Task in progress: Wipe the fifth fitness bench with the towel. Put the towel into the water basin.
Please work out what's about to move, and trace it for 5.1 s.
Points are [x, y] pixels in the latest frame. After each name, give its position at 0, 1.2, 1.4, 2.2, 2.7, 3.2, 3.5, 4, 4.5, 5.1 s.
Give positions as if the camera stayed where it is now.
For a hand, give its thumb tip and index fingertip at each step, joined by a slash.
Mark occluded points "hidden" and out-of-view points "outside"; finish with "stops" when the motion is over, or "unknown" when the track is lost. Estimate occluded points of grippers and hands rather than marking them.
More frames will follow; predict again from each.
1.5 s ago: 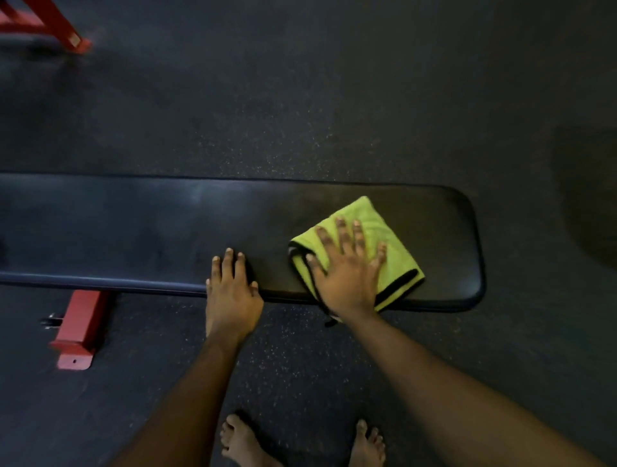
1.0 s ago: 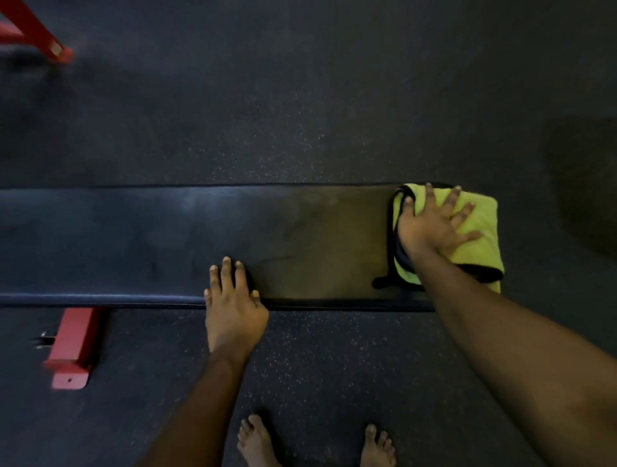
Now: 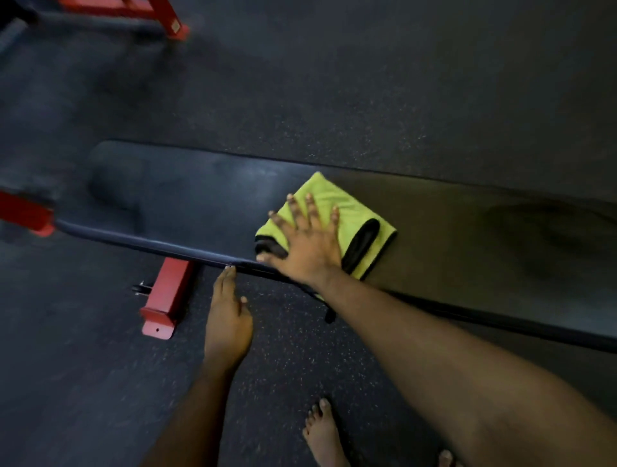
yellow-green towel with black trim: [326, 231] [145, 194] [162, 164] [122, 193] [69, 226] hidden hidden hidden hidden hidden
left hand: [240, 300]/[232, 267] [55, 236]/[48, 211] [51, 233]/[47, 208] [42, 231]/[48, 210] outside unknown
right hand: [263, 253]/[276, 213] [110, 212]/[100, 182] [122, 175]/[126, 150] [83, 211]/[84, 184] [64, 195]/[60, 183] unknown

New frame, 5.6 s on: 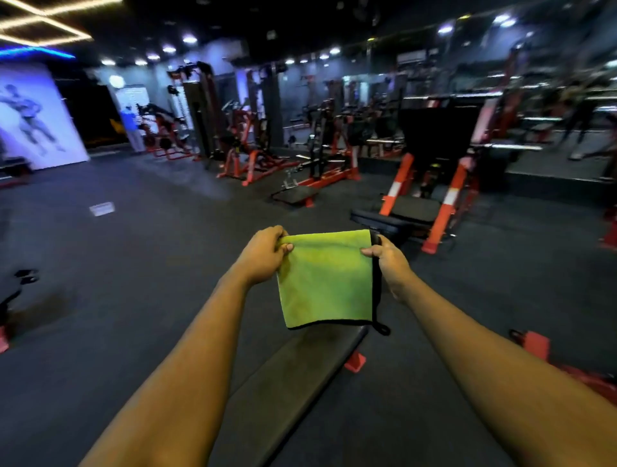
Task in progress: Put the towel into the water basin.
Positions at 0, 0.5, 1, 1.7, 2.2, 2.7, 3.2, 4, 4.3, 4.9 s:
yellow-green towel with black trim: [328, 278] [420, 285] outside outside outside hidden hidden hidden hidden hidden
left hand: [290, 244]/[285, 246] [388, 234]/[384, 236] outside outside outside unknown
right hand: [364, 254]/[359, 242] [476, 276]/[472, 263] outside unknown

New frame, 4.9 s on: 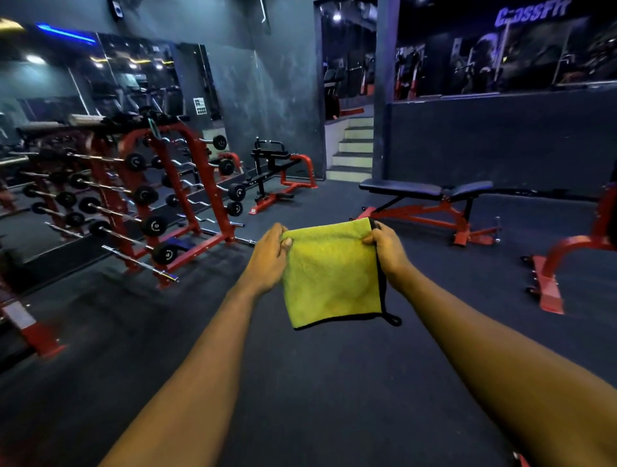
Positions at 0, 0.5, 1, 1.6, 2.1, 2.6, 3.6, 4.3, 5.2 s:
yellow-green towel with black trim: [333, 272] [322, 200] [285, 179] [286, 159] [283, 152] [289, 144] [307, 134] [321, 146] [319, 209]
left hand: [289, 238]/[286, 245] [293, 179]/[293, 182] [265, 162]/[264, 165] [271, 147]/[271, 149] [272, 141]/[272, 143] [282, 133]/[283, 134] [303, 125]/[303, 126] [317, 137]/[317, 139] [317, 205]/[317, 206]
right hand: [364, 242]/[356, 237] [341, 181]/[340, 180] [300, 164]/[300, 164] [298, 149]/[298, 149] [293, 143]/[294, 143] [299, 139]/[300, 139] [317, 128]/[317, 128] [330, 142]/[330, 143] [327, 208]/[326, 210]

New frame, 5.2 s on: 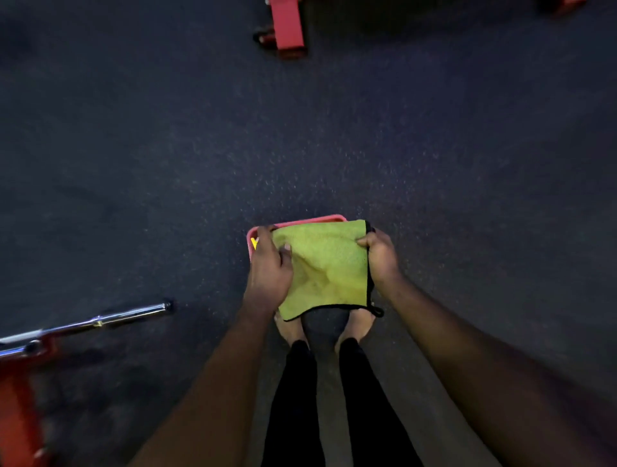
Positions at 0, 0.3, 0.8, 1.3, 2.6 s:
yellow-green towel with black trim: [323, 265] [324, 273] [315, 264] [310, 256] [311, 256]
left hand: [285, 242]/[276, 230] [303, 267]/[293, 246] [299, 259]/[301, 242] [297, 271]/[301, 246] [298, 277]/[299, 258]
right hand: [355, 243]/[352, 244] [340, 255]/[340, 254] [324, 256]/[334, 242] [319, 268]/[317, 244] [320, 276]/[318, 257]

